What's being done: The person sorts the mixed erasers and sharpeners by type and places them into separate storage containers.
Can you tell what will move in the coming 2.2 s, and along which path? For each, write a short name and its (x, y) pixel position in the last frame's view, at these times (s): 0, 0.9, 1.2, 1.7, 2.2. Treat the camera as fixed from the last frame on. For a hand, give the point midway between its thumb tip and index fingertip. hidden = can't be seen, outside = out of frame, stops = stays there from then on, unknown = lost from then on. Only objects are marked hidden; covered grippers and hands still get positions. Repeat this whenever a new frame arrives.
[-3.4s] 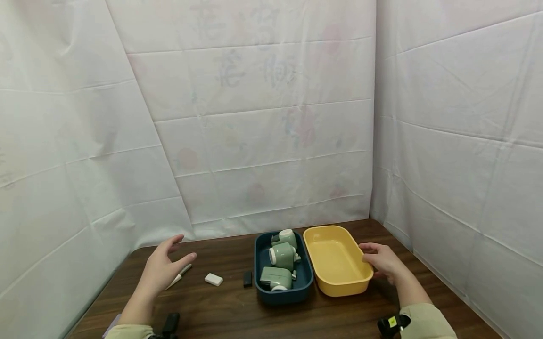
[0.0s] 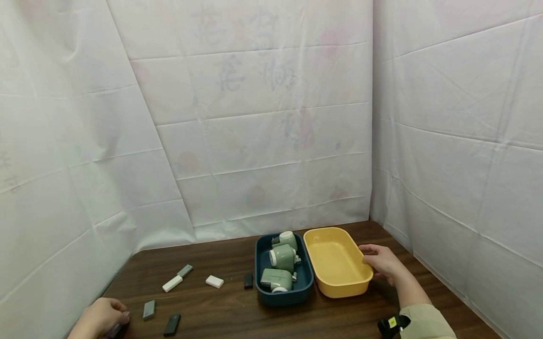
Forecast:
purple eraser: hidden (155, 280) (174, 267) (220, 239) (260, 226)

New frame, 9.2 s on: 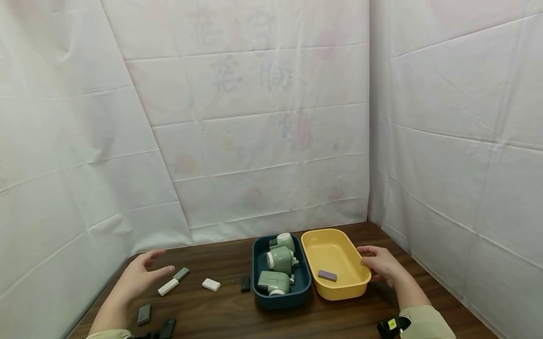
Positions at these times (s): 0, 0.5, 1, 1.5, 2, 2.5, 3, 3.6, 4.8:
gray-green eraser: (143, 314) (143, 314) (143, 314) (143, 314) (145, 311) (145, 312) (144, 310) (150, 296) (174, 264)
left hand: (162, 260) (149, 272) (145, 290) (144, 304) (143, 311) (141, 313) (142, 311) (147, 295) (172, 265)

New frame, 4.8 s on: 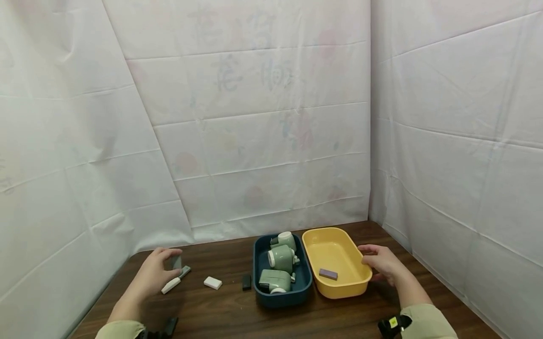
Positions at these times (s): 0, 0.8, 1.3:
gray-green eraser: (176, 262) (220, 236) (250, 230)
left hand: (174, 264) (216, 236) (246, 231)

